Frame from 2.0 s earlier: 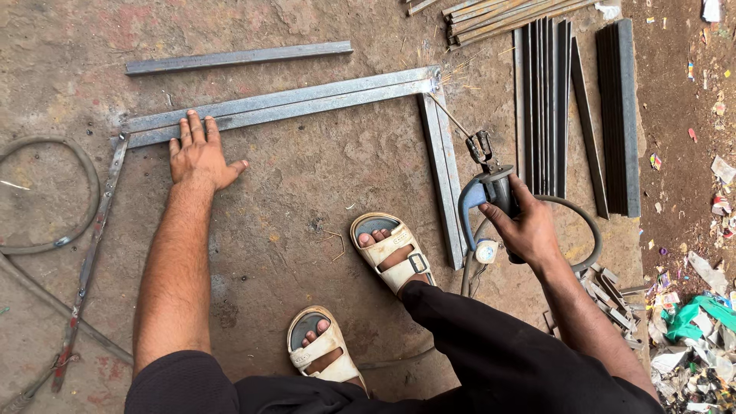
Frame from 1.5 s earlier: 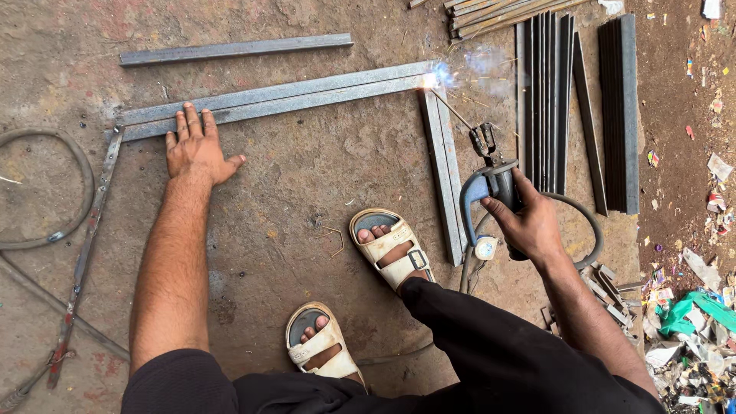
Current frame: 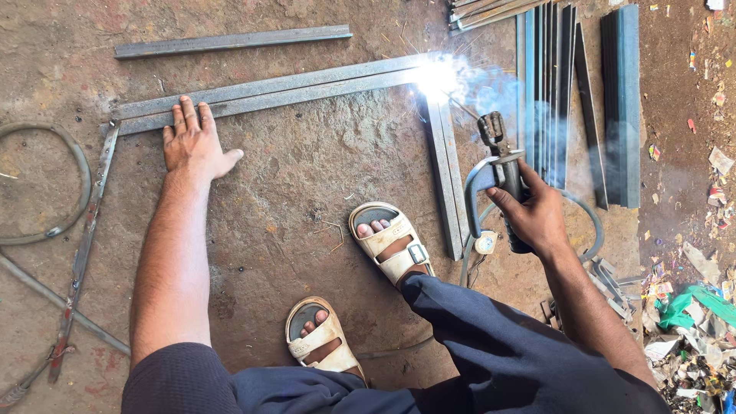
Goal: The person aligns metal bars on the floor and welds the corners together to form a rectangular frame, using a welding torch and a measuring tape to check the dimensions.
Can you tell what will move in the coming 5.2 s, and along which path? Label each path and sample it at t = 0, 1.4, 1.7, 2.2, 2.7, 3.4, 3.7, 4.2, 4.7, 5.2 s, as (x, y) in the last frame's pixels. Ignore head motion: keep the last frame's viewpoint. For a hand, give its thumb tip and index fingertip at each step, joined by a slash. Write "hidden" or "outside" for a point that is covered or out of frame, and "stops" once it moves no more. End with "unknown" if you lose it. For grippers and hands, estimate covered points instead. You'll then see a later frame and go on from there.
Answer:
welding electrode holder with blue lever: (505, 175) (538, 247) stops
L-shaped welded steel frame half: (308, 93) (301, 87) (304, 88) (301, 88) (299, 85) (322, 85) (315, 78) (300, 69) outside outside
flat metal grounding bar with cable: (85, 244) (85, 244) (85, 244) (85, 244) (85, 244) (85, 244) (45, 243) outside outside outside
left hand: (241, 154)/(201, 102) (230, 155)/(182, 105) (228, 153)/(182, 103) (227, 155)/(182, 102) (228, 150)/(182, 96) (147, 129)/(69, 105) (90, 186)/(55, 194) (47, 181)/outside (149, 141)/(33, 55) (95, 179)/outside
right hand: (487, 194)/(517, 160) (447, 246)/(459, 242) (444, 245)/(457, 248) (444, 241)/(454, 245) (450, 235)/(456, 243) (455, 220)/(455, 230) (441, 215)/(446, 218) (431, 205)/(436, 217) (421, 150)/(435, 149) (375, 115)/(392, 101)

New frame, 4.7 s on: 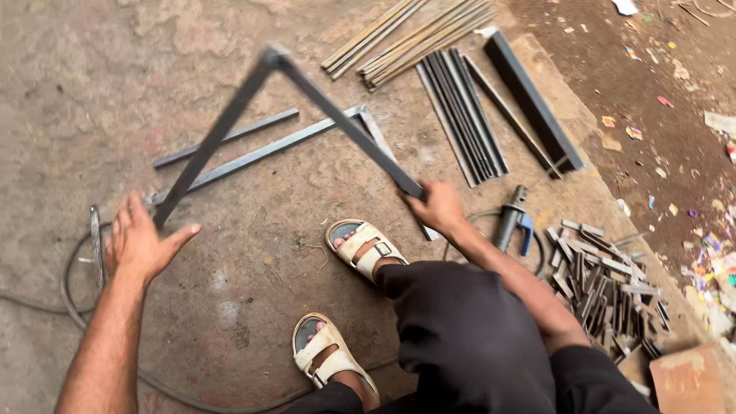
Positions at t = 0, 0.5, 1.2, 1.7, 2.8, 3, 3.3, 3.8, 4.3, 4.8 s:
L-shaped welded steel frame half: (230, 115) (48, 235) (65, 294) (300, 262) (306, 273) (307, 286) (312, 300) (328, 300) (341, 297) (335, 305)
left hand: (197, 229)/(133, 189) (164, 262)/(104, 251) (122, 258)/(114, 268) (268, 250)/(291, 253) (253, 300)/(267, 317) (247, 325)/(246, 348) (262, 314)/(270, 323) (275, 310)/(281, 315) (286, 310)/(293, 315) (281, 319)/(287, 327)
right hand: (401, 196)/(417, 194) (320, 166)/(332, 156) (202, 64)/outside (306, 270)/(333, 255) (374, 256)/(378, 245) (372, 267)/(375, 255) (377, 276)/(378, 264) (391, 284)/(389, 268) (399, 283)/(398, 265) (424, 256)/(419, 266)

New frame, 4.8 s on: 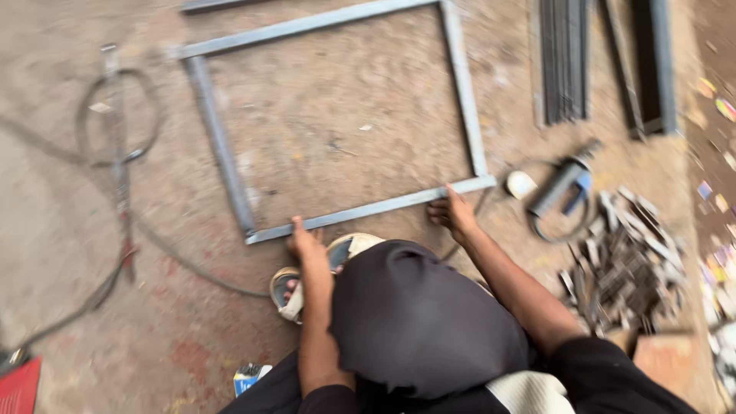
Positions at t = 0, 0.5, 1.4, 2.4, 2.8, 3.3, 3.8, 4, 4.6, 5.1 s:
welding electrode holder with blue lever: (563, 183) (563, 183) (563, 183) (563, 183) (563, 183) (563, 183) (563, 183) (563, 183) (560, 184) outside
L-shaped welded steel frame half: (348, 214) (351, 207) (350, 208) (347, 210) (346, 206) (345, 203) (346, 212) (339, 207) (329, 203) (320, 192)
left hand: (294, 214)/(298, 223) (295, 210)/(295, 216) (297, 201)/(303, 213) (294, 210)/(298, 214) (292, 202)/(296, 205) (295, 200)/(298, 201) (295, 218)/(296, 220) (288, 214)/(290, 216) (296, 197)/(308, 201) (306, 180)/(315, 186)
right hand: (450, 190)/(440, 198) (453, 192)/(444, 199) (454, 185)/(447, 193) (452, 191)/(443, 197) (457, 194)/(447, 200) (457, 187)/(444, 194) (454, 185)/(444, 193) (492, 168)/(501, 167) (548, 181)/(584, 184) (477, 11)/outside

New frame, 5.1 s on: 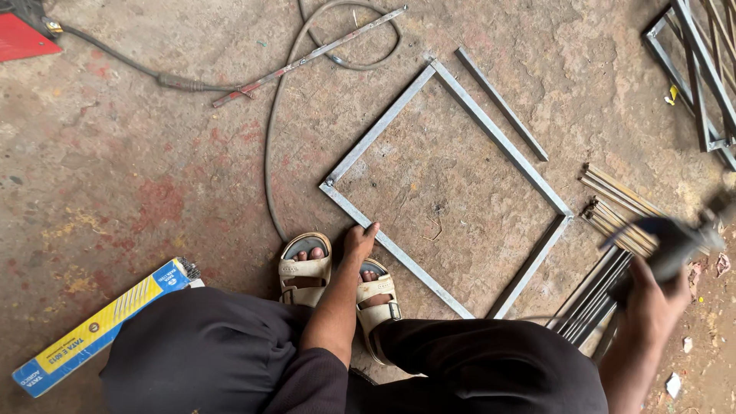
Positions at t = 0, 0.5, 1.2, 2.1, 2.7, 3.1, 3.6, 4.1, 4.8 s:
welding electrode holder with blue lever: (667, 247) (477, 145) (466, 129) (487, 115) (491, 118) (512, 140) (615, 372) (550, 374) (546, 382)
L-shaped welded steel frame half: (385, 241) (390, 239) (394, 237) (400, 248) stops
flat metal grounding bar with cable: (311, 55) (311, 55) (311, 55) (311, 55) (307, 66) (313, 144) (329, 135) (345, 152) (345, 152)
left hand: (379, 224)/(373, 232) (384, 224)/(375, 235) (387, 222)/(385, 234) (336, 82)/(329, 87) (296, 83)/(290, 70) (299, 149)/(290, 142) (311, 127)/(300, 105) (320, 120)/(309, 96) (398, 218)/(392, 196)
right hand: (633, 261)/(659, 245) (472, 157)/(475, 156) (464, 143)/(471, 142) (486, 130)/(486, 136) (489, 144)/(494, 144) (504, 165)/(510, 161) (594, 377)/(619, 401) (523, 379)/(548, 390) (493, 367)/(509, 343)

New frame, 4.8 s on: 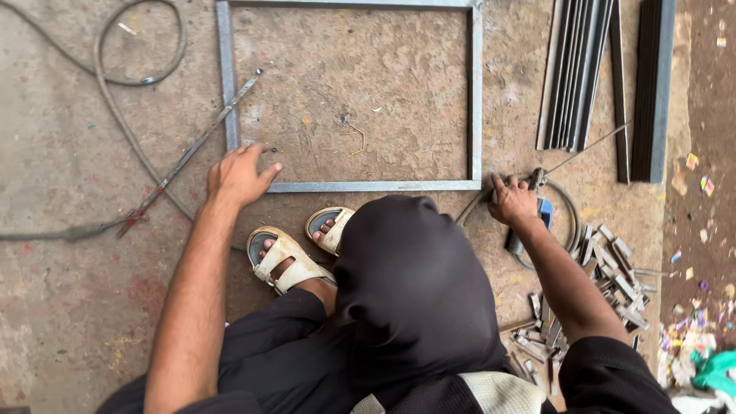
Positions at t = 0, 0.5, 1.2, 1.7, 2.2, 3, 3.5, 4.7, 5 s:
welding electrode holder with blue lever: (531, 213) (531, 213) (531, 213) (531, 213) (531, 213) (531, 213) (531, 213) (531, 213) (547, 190)
L-shaped welded steel frame half: (339, 186) (339, 186) (339, 186) (339, 186) (312, 198) (303, 196) (300, 195) (310, 207) (317, 202)
small white tape measure: (499, 197) (399, 128) (334, 93) (461, 75) (489, 33) (508, 23) (502, 34) (423, 159) (408, 138)
left hand: (279, 167)/(263, 149) (347, 97)/(348, 100) (334, 88)/(334, 83) (177, 45)/(178, 52) (243, 84)/(231, 96) (237, 90)/(223, 98) (231, 94)/(220, 105) (236, 97)/(225, 105) (238, 100)/(224, 106)
right hand: (489, 207)/(495, 175) (387, 115)/(396, 116) (326, 103)/(326, 67) (471, 84)/(476, 88) (476, 42)/(491, 39) (499, 27)/(520, 38) (492, 38)/(519, 37) (428, 154)/(440, 147) (527, 172)/(566, 163)

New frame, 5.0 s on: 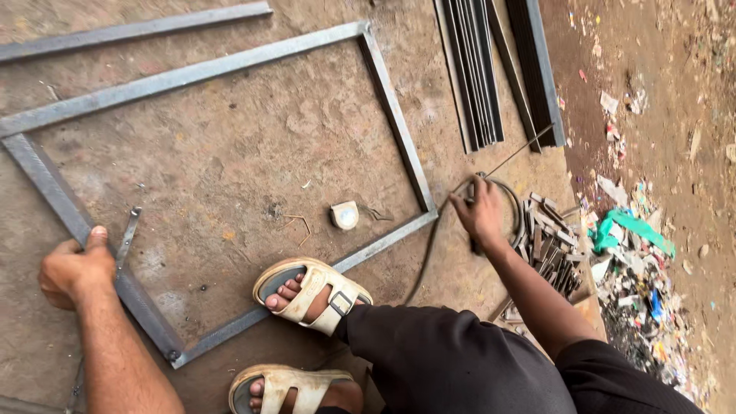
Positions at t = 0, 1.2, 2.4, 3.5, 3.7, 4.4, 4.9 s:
welding electrode holder with blue lever: (477, 213) (42, 207) (50, 204) (34, 241) (43, 238) stops
L-shaped welded steel frame half: (259, 314) (236, 310) (226, 313) (234, 312) (238, 309) (237, 313) (248, 305)
left hand: (103, 232)/(84, 246) (114, 184)/(106, 194) (102, 181)/(104, 192) (113, 182)/(110, 195) (115, 181)/(114, 191) (114, 182)/(111, 194) (119, 174)/(104, 187)
right hand: (451, 197)/(479, 178) (182, 153)/(169, 106) (175, 141)/(171, 102) (167, 175)/(161, 116) stops

